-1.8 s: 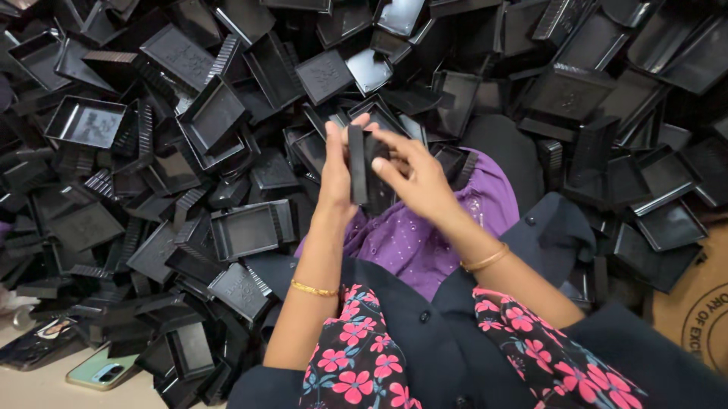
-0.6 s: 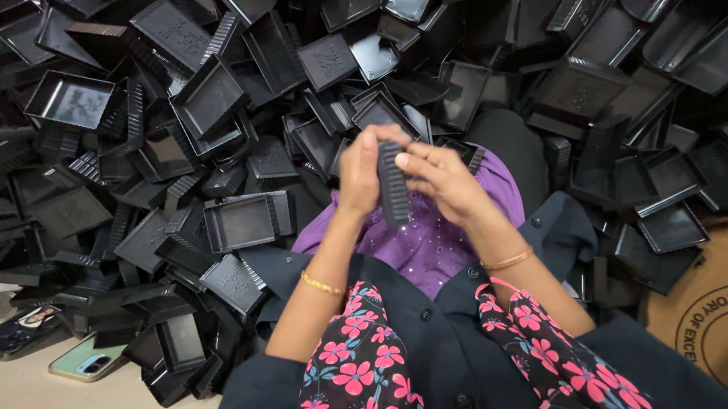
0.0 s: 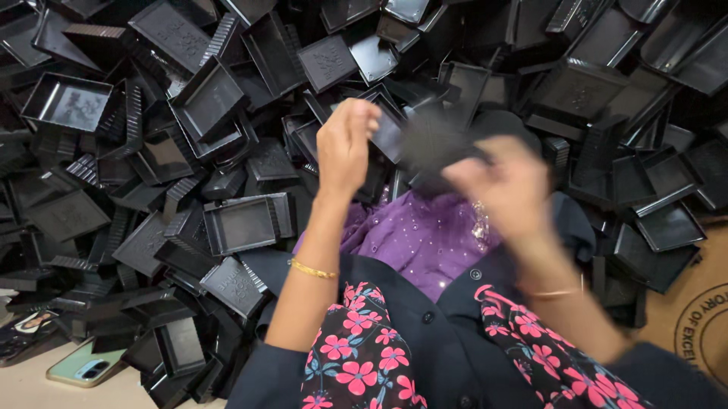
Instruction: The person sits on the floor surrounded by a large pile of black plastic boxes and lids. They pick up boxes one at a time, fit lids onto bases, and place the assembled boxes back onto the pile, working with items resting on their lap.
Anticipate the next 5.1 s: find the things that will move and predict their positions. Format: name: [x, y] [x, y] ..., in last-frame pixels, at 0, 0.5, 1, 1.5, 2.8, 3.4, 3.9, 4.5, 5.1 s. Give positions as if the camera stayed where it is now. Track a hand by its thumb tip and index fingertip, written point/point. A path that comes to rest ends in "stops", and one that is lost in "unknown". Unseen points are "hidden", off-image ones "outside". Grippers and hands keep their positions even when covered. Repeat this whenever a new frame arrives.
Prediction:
black plastic box base: [384, 127] [379, 115] [348, 144] [384, 152] hidden hidden hidden hidden hidden
black ribbed plastic lid: [418, 129] [418, 129] [409, 138] [403, 152] hidden hidden hidden hidden hidden
black plastic box base: hidden hidden [380, 120] [380, 120] [380, 120] [364, 123] [357, 133] [376, 153] hidden
black ribbed plastic lid: hidden hidden hidden [414, 94] [414, 94] [410, 84] [385, 137] [385, 148] hidden
left hand: [356, 113]/[369, 123] [378, 147]/[372, 128] [303, 119]/[337, 108] [359, 113]/[386, 109] [377, 167]/[372, 166] [342, 121]/[332, 86] [344, 107]/[362, 89] [356, 100]/[381, 106] [393, 119]/[402, 116]
right hand: [463, 159]/[484, 135] [542, 100]/[533, 88] [416, 138]/[427, 133] [395, 168]/[419, 130] [694, 38]/outside [428, 112]/[431, 82] [391, 173]/[408, 136] [400, 165]/[393, 143] [513, 88]/[549, 49]

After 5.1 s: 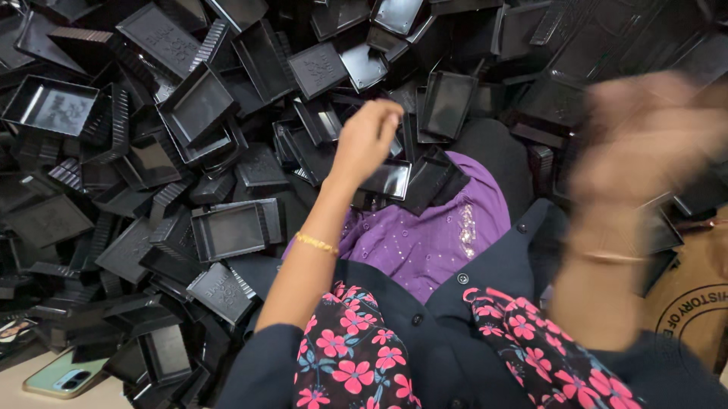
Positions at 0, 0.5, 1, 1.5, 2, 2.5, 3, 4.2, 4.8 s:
black plastic box base: [387, 136] [362, 129] [376, 140] [382, 146] [389, 156] hidden hidden hidden hidden
black ribbed plastic lid: [387, 180] [387, 180] [401, 134] [391, 137] [394, 151] hidden hidden hidden hidden
black plastic box base: hidden hidden hidden hidden hidden hidden [360, 158] [355, 146] [383, 151]
black ribbed plastic lid: hidden hidden hidden hidden hidden [391, 191] [393, 190] [413, 151] [392, 148]
left hand: [383, 126]/[392, 123] [352, 119]/[352, 91] [350, 103]/[387, 95] [357, 105]/[382, 88] [361, 94]/[369, 114] [372, 128]/[357, 139] [342, 141]/[335, 132] [311, 108]/[345, 101] [371, 117]/[395, 97]
right hand: [498, 98]/[532, 62] [444, 202]/[424, 172] [412, 137]/[427, 98] [394, 166]/[410, 121] [418, 157]/[402, 153] [550, 93]/[575, 71] [399, 197]/[401, 170] [402, 153]/[426, 120] [395, 144]/[412, 115]

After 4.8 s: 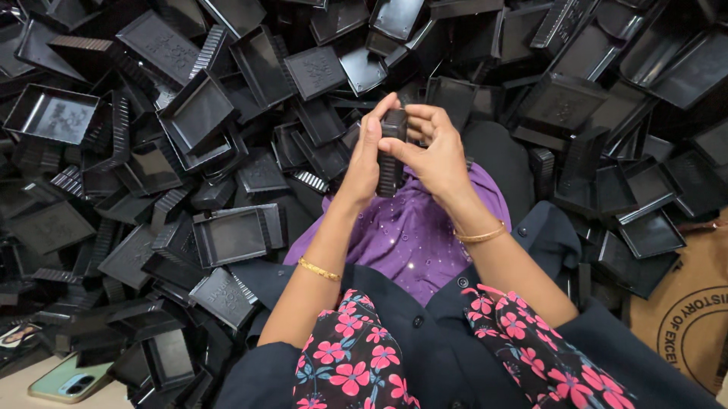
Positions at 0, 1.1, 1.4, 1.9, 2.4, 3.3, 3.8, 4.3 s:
black plastic box base: hidden [365, 149] [374, 149] [376, 135] [364, 113] [373, 138] [386, 143] hidden
black ribbed plastic lid: hidden [386, 201] [386, 201] [386, 189] [376, 124] [370, 150] [375, 156] hidden
left hand: [371, 120]/[395, 99] [393, 250]/[387, 250] [363, 150]/[367, 139] [366, 153]/[369, 147] [347, 108]/[345, 78] [307, 104]/[354, 97] [322, 104]/[345, 128] [328, 129]/[312, 112]
right hand: [395, 147]/[413, 117] [629, 86]/[643, 49] [400, 197]/[382, 182] [407, 208]/[398, 166] [383, 164]/[387, 123] [376, 180]/[382, 137] [374, 183]/[389, 164] [597, 154]/[644, 103]

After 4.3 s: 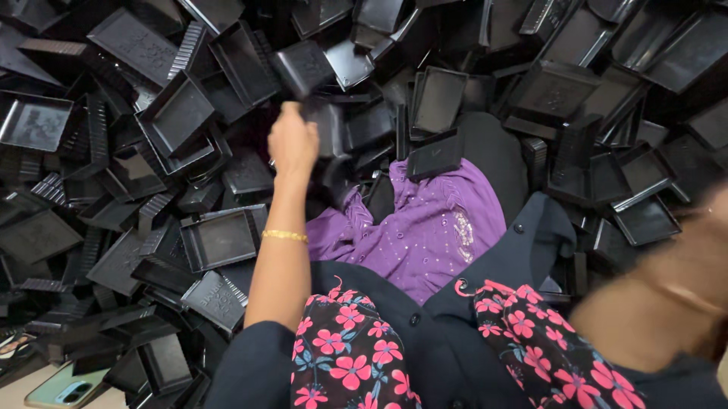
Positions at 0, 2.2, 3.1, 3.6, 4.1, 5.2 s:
black plastic box base: hidden [376, 112] [376, 129] [379, 143] hidden hidden
black plastic box base: hidden hidden hidden hidden [379, 112] [360, 125]
black ribbed plastic lid: hidden hidden [427, 107] [427, 107] [427, 107] [384, 118]
left hand: [318, 124]/[301, 107] [378, 119]/[374, 85] [362, 93]/[387, 80] [335, 76]/[355, 100] [399, 136]/[392, 135] [331, 90]/[361, 80]

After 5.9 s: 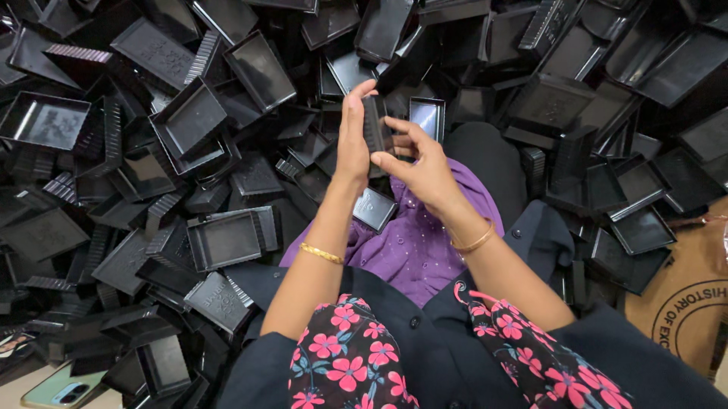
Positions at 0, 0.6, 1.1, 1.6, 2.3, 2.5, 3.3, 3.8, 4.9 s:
black plastic box base: [371, 127] [385, 124] hidden hidden hidden hidden hidden hidden hidden
black plastic box base: hidden hidden [348, 133] [325, 139] [359, 139] [359, 159] hidden hidden hidden
black ribbed plastic lid: hidden hidden hidden [371, 123] [366, 135] [366, 153] hidden hidden hidden
black plastic box base: hidden hidden hidden hidden hidden hidden [344, 151] [318, 125] [362, 135]
left hand: [353, 99]/[374, 88] [342, 76]/[347, 91] [334, 124]/[332, 100] [284, 100]/[318, 93] [331, 102]/[363, 90] [336, 100]/[343, 115] [359, 138]/[345, 123] [284, 101]/[297, 79] [330, 98]/[360, 86]
right hand: [379, 159]/[385, 125] [401, 142]/[413, 117] [486, 115]/[488, 102] [398, 143]/[395, 127] [367, 166]/[379, 123] [375, 168]/[365, 164] unknown

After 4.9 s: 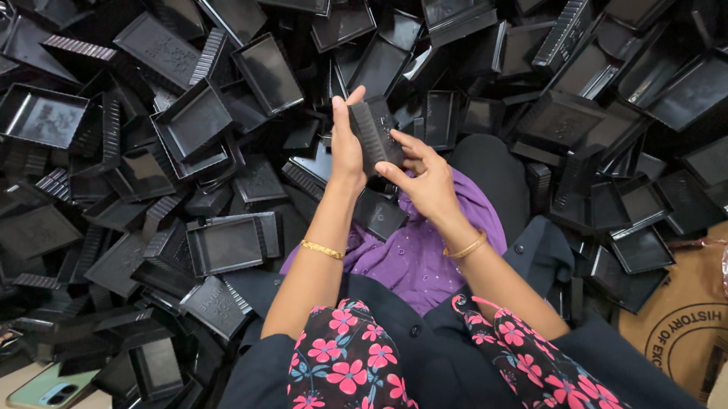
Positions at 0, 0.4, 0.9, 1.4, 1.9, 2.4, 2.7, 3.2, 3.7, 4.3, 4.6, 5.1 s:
black plastic box base: hidden hidden hidden [342, 139] [319, 113] [340, 126] [364, 130] [367, 145] hidden hidden hidden hidden
black ribbed plastic lid: hidden hidden hidden [418, 143] [419, 146] [363, 132] [373, 125] [373, 139] hidden hidden hidden hidden
black plastic box base: hidden hidden hidden hidden hidden hidden hidden hidden [341, 164] [329, 121] [356, 133] [365, 125]
black ribbed plastic lid: hidden hidden hidden hidden hidden hidden hidden hidden [422, 145] [433, 147] [369, 133] [376, 117]
left hand: [336, 100]/[366, 88] [339, 101]/[369, 89] [342, 92]/[335, 117] [343, 137]/[347, 127] [322, 130]/[315, 93] [305, 95]/[338, 84] [337, 94]/[365, 80] [344, 88]/[330, 118] [342, 149]/[346, 147] [282, 95]/[309, 78] [319, 92]/[351, 82] [328, 86]/[365, 72]
right hand: [382, 169]/[394, 131] [381, 172]/[390, 137] [377, 170]/[387, 154] unknown

